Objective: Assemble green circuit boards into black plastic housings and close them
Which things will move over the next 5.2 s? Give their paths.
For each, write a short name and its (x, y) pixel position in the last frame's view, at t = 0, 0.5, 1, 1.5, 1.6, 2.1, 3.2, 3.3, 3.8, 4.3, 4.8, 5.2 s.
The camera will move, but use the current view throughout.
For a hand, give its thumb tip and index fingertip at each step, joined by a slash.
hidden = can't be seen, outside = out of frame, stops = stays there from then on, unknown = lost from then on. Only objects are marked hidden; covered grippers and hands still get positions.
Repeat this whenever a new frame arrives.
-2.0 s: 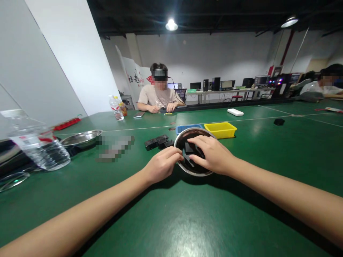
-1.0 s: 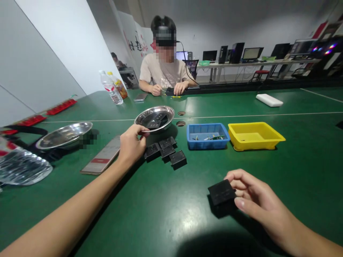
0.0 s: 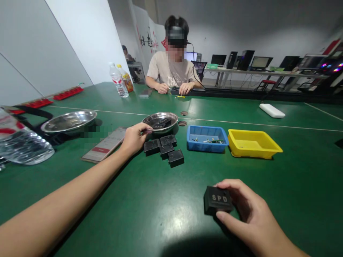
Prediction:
black SPD plastic housing: (218, 201) (198, 190) (198, 215) stops
blue plastic tray: (207, 138) (207, 138) (207, 138) (210, 141) (209, 141) (209, 143) (205, 144) (204, 145) (208, 142) stops
yellow plastic tray: (254, 143) (254, 143) (254, 143) (254, 143) (254, 143) (254, 143) (254, 143) (254, 143) (254, 143) (254, 143) (259, 135) (225, 142)
green circuit board: hidden hidden hidden (199, 146) (199, 146) (199, 146) (186, 160) (185, 167) (200, 192) (193, 179) (197, 186) (197, 190)
left hand: (149, 132)/(152, 132) (147, 132)/(155, 131) (180, 158)/(183, 158) (195, 183)/(197, 182) (195, 188)/(197, 189) (188, 175)/(198, 159) (181, 167)/(188, 153) (182, 171)/(189, 159) (203, 196)/(202, 187) (197, 183)/(193, 179) (197, 187)/(196, 185) (189, 184)/(199, 176)
right hand: (218, 211)/(216, 189) (201, 202)/(195, 179) (216, 162)/(218, 143) (219, 160)/(220, 162) (220, 162)/(220, 164) (222, 164)/(222, 169) (221, 167)/(221, 169) (220, 166)/(221, 168) (218, 157)/(220, 157) (230, 149)/(232, 139) (239, 146)/(240, 149) (218, 174)/(218, 174)

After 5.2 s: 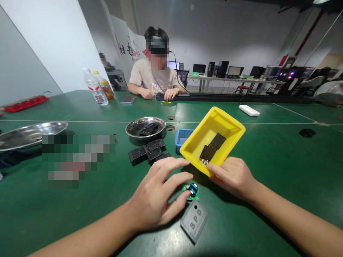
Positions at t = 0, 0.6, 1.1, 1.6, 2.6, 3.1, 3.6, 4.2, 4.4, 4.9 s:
blue plastic tray: (182, 140) (182, 140) (182, 140) (182, 140) (182, 140) (195, 142) (191, 130) stops
yellow plastic tray: (213, 141) (198, 152) (199, 152) (201, 151) (244, 140) (242, 142) (242, 142) (242, 133) stops
green circuit board: (191, 191) (191, 191) (191, 191) (191, 191) (191, 191) (191, 191) (191, 191) (191, 191) (191, 191) (190, 181)
flat black cover plate: (207, 153) (207, 153) (197, 163) (197, 164) (197, 176) (197, 179) (198, 179) (195, 174) (197, 174) (206, 176)
left hand: (182, 188)/(191, 178) (195, 188)/(195, 177) (196, 190)/(201, 180) (194, 190)/(198, 182) (187, 203)/(202, 181) (191, 202)/(202, 184) (190, 201)/(203, 185) (189, 194)/(200, 179) (190, 194)/(200, 177) (188, 188)/(192, 173)
right hand: (210, 172)/(210, 173) (201, 185)/(200, 186) (203, 184)/(202, 187) (202, 185)/(202, 188) (226, 147)/(229, 144) (206, 153)/(206, 147) (206, 143)/(204, 132) (227, 146)/(231, 132) (214, 166)/(211, 150) (208, 176)/(214, 183)

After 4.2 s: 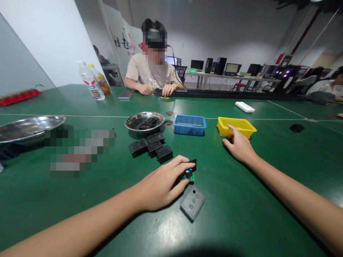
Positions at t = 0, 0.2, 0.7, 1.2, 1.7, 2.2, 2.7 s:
black SPD plastic housing: (192, 202) (192, 202) (192, 202) (192, 202) (192, 202) (198, 175) (199, 165)
green circuit board: (189, 176) (189, 176) (188, 167) (187, 166) (185, 164) (182, 160) (185, 157)
flat black cover plate: (192, 163) (194, 164) (202, 166) (204, 162) (198, 156) stops
left hand: (187, 181)/(197, 168) (188, 181)/(197, 166) (186, 176)/(189, 163) (184, 175)/(190, 167) (182, 172)/(189, 163) (181, 167)/(182, 162) (181, 168)/(184, 156)
right hand: (223, 140)/(226, 127) (210, 157)/(207, 143) (204, 166)/(210, 172) (205, 164)/(215, 173) (204, 207)/(197, 186) (202, 182)/(200, 171) (203, 174)/(199, 163)

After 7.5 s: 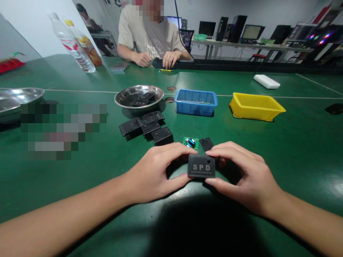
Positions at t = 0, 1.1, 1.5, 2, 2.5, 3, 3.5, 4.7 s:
black SPD plastic housing: (202, 166) (198, 166) (194, 164) (190, 169) (189, 170) (185, 166) (181, 160) (180, 154)
green circuit board: (191, 143) (191, 143) (191, 143) (191, 143) (191, 143) (191, 143) (191, 143) (210, 159)
left hand: (193, 173)/(200, 159) (191, 173)/(199, 160) (191, 175)/(193, 157) (193, 177)/(197, 161) (195, 180)/(194, 164) (190, 173)/(188, 161) (188, 169)/(184, 156) (180, 164)/(191, 144)
right hand: (208, 177)/(205, 158) (209, 175)/(203, 158) (210, 173)/(201, 161) (210, 186)/(201, 173) (211, 183)/(199, 172) (213, 169)/(201, 146) (209, 170)/(199, 151) (214, 167)/(207, 155)

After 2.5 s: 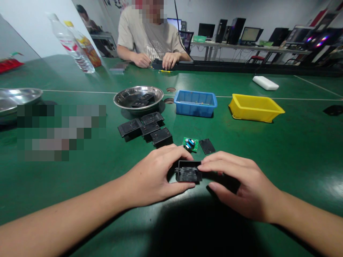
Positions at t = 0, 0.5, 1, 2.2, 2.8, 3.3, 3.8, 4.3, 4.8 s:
black SPD plastic housing: (189, 172) (185, 167) (181, 161) (180, 156) hidden hidden hidden hidden hidden
green circuit board: (190, 145) (190, 145) (190, 145) (210, 161) (205, 177) (204, 174) (204, 172) stops
left hand: (194, 182)/(193, 165) (189, 175)/(187, 163) (187, 170)/(184, 157) (180, 166)/(190, 145) (195, 185)/(199, 169) (192, 178)/(200, 164) stops
right hand: (211, 185)/(199, 173) (213, 170)/(200, 148) (208, 171)/(199, 152) (213, 169)/(207, 156) (211, 189)/(205, 172) (214, 183)/(207, 171) (213, 185)/(211, 169) (210, 179)/(208, 162) (212, 176)/(209, 162)

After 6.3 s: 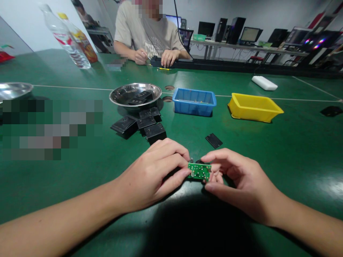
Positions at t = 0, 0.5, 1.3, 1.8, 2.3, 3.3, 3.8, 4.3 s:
black SPD plastic housing: hidden hidden (179, 156) (183, 163) (182, 166) (182, 162) (182, 162) (175, 154)
green circuit board: (199, 171) (201, 167) (204, 159) (205, 158) (205, 161) (208, 165) (202, 162) (202, 163)
left hand: (186, 169)/(189, 174) (187, 173)/(194, 171) (183, 165)/(188, 146) (187, 170)/(188, 159) (178, 171)/(184, 159) (185, 171)/(188, 155) (182, 166)/(193, 157) (178, 167)/(194, 162)
right hand: (205, 188)/(200, 165) (208, 179)/(201, 162) (212, 166)/(205, 153) (214, 166)/(205, 154) (214, 167)/(206, 156) (211, 168)/(210, 162) (215, 166)/(212, 164) (217, 165)/(212, 165)

